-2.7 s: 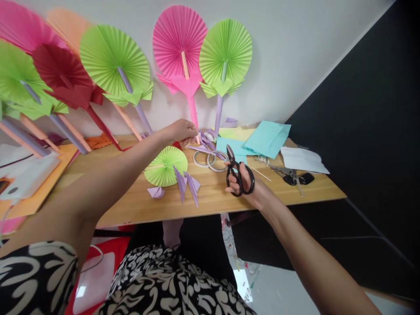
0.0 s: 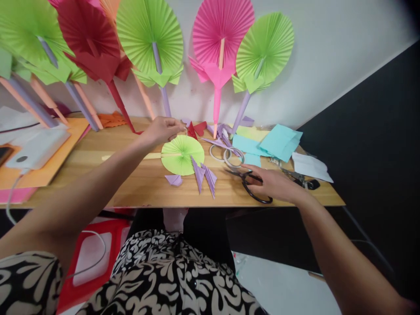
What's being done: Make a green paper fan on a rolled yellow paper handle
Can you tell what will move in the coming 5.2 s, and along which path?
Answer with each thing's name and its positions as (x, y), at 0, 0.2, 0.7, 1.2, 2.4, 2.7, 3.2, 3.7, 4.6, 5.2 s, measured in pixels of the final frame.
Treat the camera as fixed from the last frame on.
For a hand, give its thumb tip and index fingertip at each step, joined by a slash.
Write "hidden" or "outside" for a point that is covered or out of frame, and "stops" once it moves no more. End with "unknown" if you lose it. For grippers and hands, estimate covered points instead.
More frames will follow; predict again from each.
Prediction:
thin white tape strip: hidden (202, 140) (196, 167) (196, 164) (186, 168) (184, 167) (185, 169) (229, 167) (315, 178) (292, 176)
left hand: (185, 130)/(181, 134) (197, 138)/(194, 142) (193, 165)/(183, 172) (183, 163)/(179, 169) (183, 169)/(180, 174) (181, 168)/(180, 173) (181, 172)/(179, 177) (164, 155)/(162, 159) (255, 143)/(252, 144) (249, 134)/(256, 134)
right hand: (246, 185)/(239, 166) (247, 176)/(244, 164) (201, 168)/(202, 175) (212, 167)/(211, 161) (185, 173)/(181, 174) (185, 170)/(184, 169) (185, 171)/(185, 172) (240, 165)/(242, 167) (322, 176)/(308, 170) (301, 173)/(290, 162)

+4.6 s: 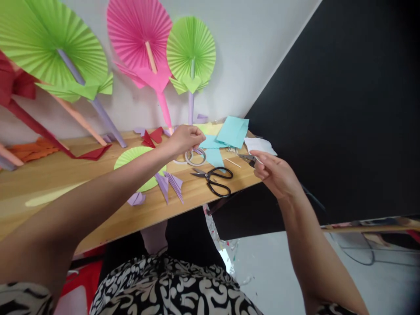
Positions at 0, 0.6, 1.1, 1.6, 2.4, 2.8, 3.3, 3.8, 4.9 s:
thin white tape strip: (256, 158) (241, 161) (205, 170) (157, 167) (140, 175) (156, 171) (145, 177) (139, 177) (141, 168)
left hand: (206, 139)/(203, 141) (202, 132)/(209, 130) (206, 170)/(206, 172) (154, 166)/(153, 172) (122, 177)/(125, 185) (128, 160)/(131, 156) (141, 181)/(143, 190) (131, 172)/(132, 182) (139, 174)/(139, 181)
right hand: (259, 155)/(251, 153) (244, 157)/(238, 149) (201, 164)/(198, 152) (159, 164)/(160, 156) (150, 160)/(154, 169) (159, 166)/(161, 172) (150, 170)/(155, 177) (147, 172)/(151, 179) (149, 171)/(149, 157)

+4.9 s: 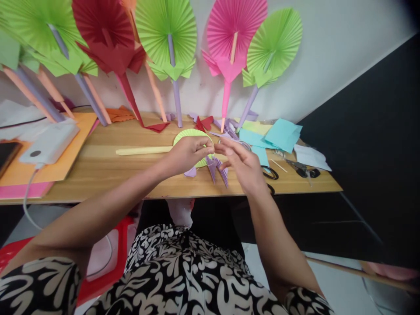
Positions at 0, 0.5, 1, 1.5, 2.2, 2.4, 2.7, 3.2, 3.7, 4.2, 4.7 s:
green paper fan with yellow handle: (191, 140) (191, 140) (191, 140) (191, 140) (191, 140) (191, 140) (191, 140) (191, 140) (193, 147) (189, 141) (189, 122)
pleated purple paper piece: (218, 171) (218, 171) (218, 171) (218, 171) (218, 171) (218, 171) (218, 171) (218, 171) (212, 162) (227, 156) (220, 165)
thin white tape strip: (215, 144) (223, 150) (209, 166) (208, 158) hidden hidden hidden hidden hidden hidden hidden
left hand: (213, 149)/(210, 156) (207, 144)/(203, 149) (214, 148)/(211, 153) (208, 147)/(205, 153) (191, 141)/(186, 145) (183, 135)/(178, 141) (190, 145)/(185, 151) (167, 145)/(167, 146) (167, 150)/(169, 147) (161, 150)/(164, 148) (159, 141)/(161, 137)
right hand: (225, 149)/(219, 138) (231, 162)/(228, 153) (214, 154)/(205, 155) (208, 165)/(203, 166) (286, 136)/(278, 131) (274, 138)/(267, 134) (223, 139)/(227, 138) (232, 141)/(231, 138) (208, 177)/(207, 165) (223, 173)/(222, 166) (222, 174)/(219, 164)

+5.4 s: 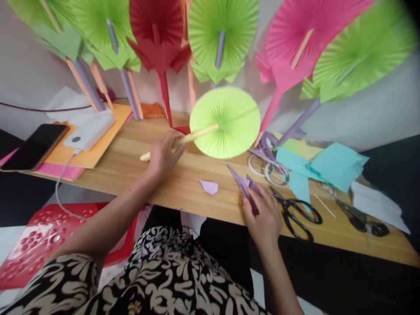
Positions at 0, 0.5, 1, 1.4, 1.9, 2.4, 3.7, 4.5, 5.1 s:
green paper fan with yellow handle: (223, 123) (176, 90) (186, 117) (189, 119) (190, 120) (193, 124) (192, 117) (197, 125) (202, 127)
small folded purple paper heart: (209, 186) (209, 186) (209, 187) (209, 188) (213, 186) (208, 182) (206, 178) stops
left hand: (183, 145)/(184, 140) (170, 133)/(174, 136) (181, 150)/(182, 151) (181, 152)/(184, 154) (184, 155)/(186, 156) (184, 157)/(186, 158) (182, 158)/(190, 159) (183, 159)/(187, 164) (186, 158)/(189, 166)
right hand: (247, 199)/(246, 189) (241, 201)/(237, 189) (213, 190)/(211, 175) (211, 190)/(210, 180) (219, 190)/(213, 181) (213, 191)/(209, 184) (214, 192)/(208, 188) stops

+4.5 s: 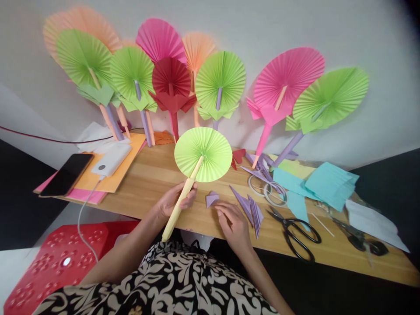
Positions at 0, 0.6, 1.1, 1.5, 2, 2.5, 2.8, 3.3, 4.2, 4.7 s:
green paper fan with yellow handle: (203, 155) (207, 157) (227, 172) (218, 170) (218, 173) (219, 173) stops
pleated purple paper piece: (249, 209) (249, 209) (249, 209) (249, 209) (248, 207) (234, 216) stops
left hand: (191, 182)/(195, 187) (194, 182)/(198, 190) (202, 181)/(196, 188) (199, 177)/(193, 181) (200, 178)/(195, 179) (199, 178)/(197, 180) (198, 175)/(196, 176) (195, 174)/(196, 175) (194, 172)/(195, 173) (196, 183)/(199, 183)
right hand: (221, 211)/(214, 209) (220, 212)/(212, 209) (210, 221)/(203, 210) (260, 244)/(251, 231) (254, 234)/(247, 221) (270, 222)/(262, 210) (279, 199)/(275, 191) (279, 195)/(275, 195) (270, 210)/(269, 201) (281, 203)/(274, 204)

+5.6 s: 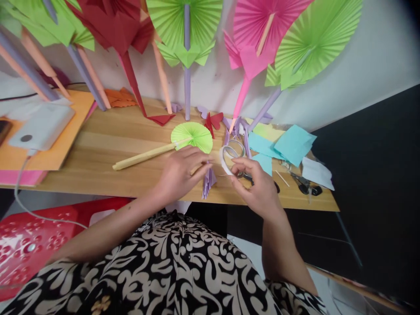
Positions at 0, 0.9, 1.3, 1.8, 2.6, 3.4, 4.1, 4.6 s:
large black scissors: (249, 179) (249, 179) (249, 179) (261, 186) (246, 207) (242, 196) (268, 206) (266, 181)
white tape roll: (231, 161) (233, 175) (226, 167) (227, 153) (241, 160) (238, 162) (252, 169) (252, 171)
left hand: (211, 164)/(213, 164) (219, 175)/(217, 178) (217, 154)/(211, 157) (210, 141)/(207, 144) (220, 147)/(214, 153) (220, 154)/(216, 159) (236, 161)/(230, 166) (238, 153)/(229, 159)
right hand: (232, 176)/(231, 162) (229, 180)/(226, 165) (257, 180)/(255, 168) (260, 191)/(260, 179) (238, 193)/(215, 182) (235, 182)/(215, 177) (256, 186)/(233, 180) (265, 184)/(263, 174)

